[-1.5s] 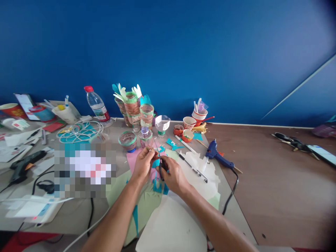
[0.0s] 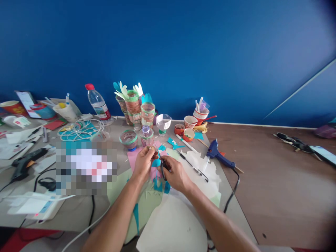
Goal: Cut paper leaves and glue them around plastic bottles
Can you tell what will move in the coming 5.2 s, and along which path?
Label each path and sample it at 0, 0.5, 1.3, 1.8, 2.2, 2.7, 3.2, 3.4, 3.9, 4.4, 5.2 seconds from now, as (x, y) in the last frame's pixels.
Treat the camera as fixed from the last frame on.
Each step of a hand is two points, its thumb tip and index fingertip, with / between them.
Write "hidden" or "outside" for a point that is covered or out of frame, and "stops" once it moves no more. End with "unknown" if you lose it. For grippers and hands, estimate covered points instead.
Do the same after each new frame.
black-handled scissors: (162, 165) (168, 160) (162, 164) stops

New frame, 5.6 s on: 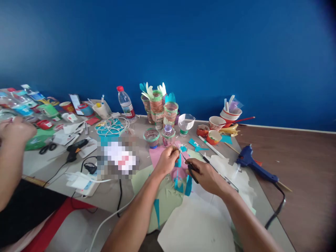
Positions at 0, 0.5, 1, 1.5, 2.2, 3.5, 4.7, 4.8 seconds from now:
black-handled scissors: (188, 166) (191, 167) (192, 166) (204, 159) (195, 158) (185, 163) stops
left hand: (179, 151)/(177, 156) (180, 152)/(179, 157) (180, 152)/(179, 156) (185, 154)/(181, 155) (185, 152)/(182, 150) (183, 151)/(179, 147) (181, 150)/(180, 153) (181, 150)/(180, 153)
right hand: (191, 169)/(185, 167) (190, 169)/(186, 168) (192, 170)/(188, 169) (196, 157)/(194, 156) (191, 161)/(189, 158) (184, 166)/(182, 160) stops

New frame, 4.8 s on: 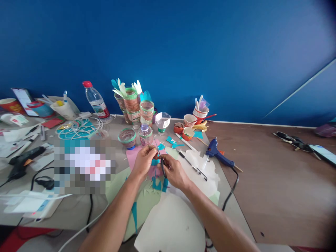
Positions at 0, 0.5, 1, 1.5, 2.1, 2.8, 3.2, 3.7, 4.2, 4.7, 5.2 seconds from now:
black-handled scissors: (161, 162) (162, 162) (163, 162) (174, 151) (170, 157) (165, 163) (168, 159) (171, 154) (171, 153) (170, 154) (171, 156)
left hand: (157, 149)/(156, 153) (155, 148)/(154, 152) (155, 148)/(154, 152) (153, 147)/(149, 150) (148, 144)/(146, 146) (151, 145)/(150, 146) (153, 147)/(151, 146) (154, 148)/(153, 146) (157, 150)/(154, 147) (156, 149)/(155, 146) (150, 145)/(147, 144)
right hand: (160, 165)/(157, 159) (160, 166)/(157, 162) (161, 163)/(160, 159) (175, 156)/(174, 152) (170, 162)/(173, 160) (166, 166)/(168, 163) (169, 163)/(170, 159) (170, 162)/(168, 161) (168, 156)/(164, 149) (171, 155)/(166, 149) (169, 156)/(164, 153)

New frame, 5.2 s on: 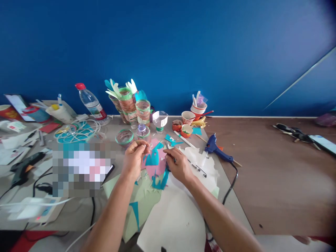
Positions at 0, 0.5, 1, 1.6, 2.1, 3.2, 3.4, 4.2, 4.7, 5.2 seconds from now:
black-handled scissors: (169, 155) (166, 153) (165, 154) (167, 158) (171, 164) stops
teal paper leaf cutout: (152, 159) (152, 159) (152, 159) (152, 159) (151, 161) (157, 158) (157, 159) (158, 156) stops
left hand: (147, 145)/(145, 144) (142, 156)/(141, 156) (138, 164)/(138, 164) (140, 165)/(141, 165) (143, 164)/(146, 162) (149, 160)/(151, 157) (149, 162)/(153, 160) (152, 166)/(157, 166) (153, 159)/(152, 153) (154, 162)/(154, 150)
right hand: (167, 155)/(162, 152) (165, 159)/(161, 157) (163, 158)/(161, 160) (169, 155)/(165, 157) (159, 167)/(152, 163) (162, 161)/(158, 161) (160, 164)/(157, 163) (167, 153)/(165, 154) (166, 156)/(162, 155) (164, 157)/(163, 155)

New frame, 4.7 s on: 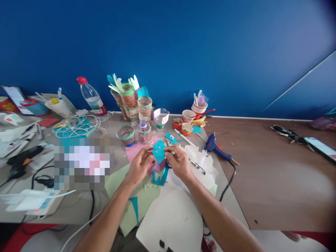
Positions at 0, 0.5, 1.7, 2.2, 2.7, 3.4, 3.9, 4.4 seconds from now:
teal paper leaf cutout: (159, 151) (160, 153) (171, 144) (177, 142) (169, 145) (167, 147) (148, 136) (149, 136)
cut bottle top with blue cap and green rim: (126, 136) (126, 136) (117, 137) (156, 151) (163, 156) (161, 155) (154, 152) (155, 152)
left hand: (154, 155)/(153, 150) (155, 158)/(155, 146) (128, 138)/(109, 127) (161, 153)/(157, 140) (164, 157)/(159, 137) (165, 154)/(157, 138) (147, 144)/(151, 137) (147, 145)/(153, 141)
right hand: (166, 153)/(163, 152) (165, 153)/(163, 151) (173, 147)/(172, 148) (180, 144)/(180, 146) (173, 148)/(173, 149) (173, 148)/(173, 151) (184, 141)/(182, 142) (179, 143)/(177, 140)

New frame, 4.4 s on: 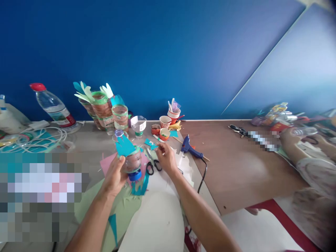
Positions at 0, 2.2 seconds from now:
teal paper leaf cutout: (125, 146) (111, 147)
blue hot glue gun: (190, 148) (179, 150)
left hand: (123, 156)/(131, 151) (114, 155)/(126, 151)
right hand: (157, 149)/(155, 147) (174, 161)/(167, 151)

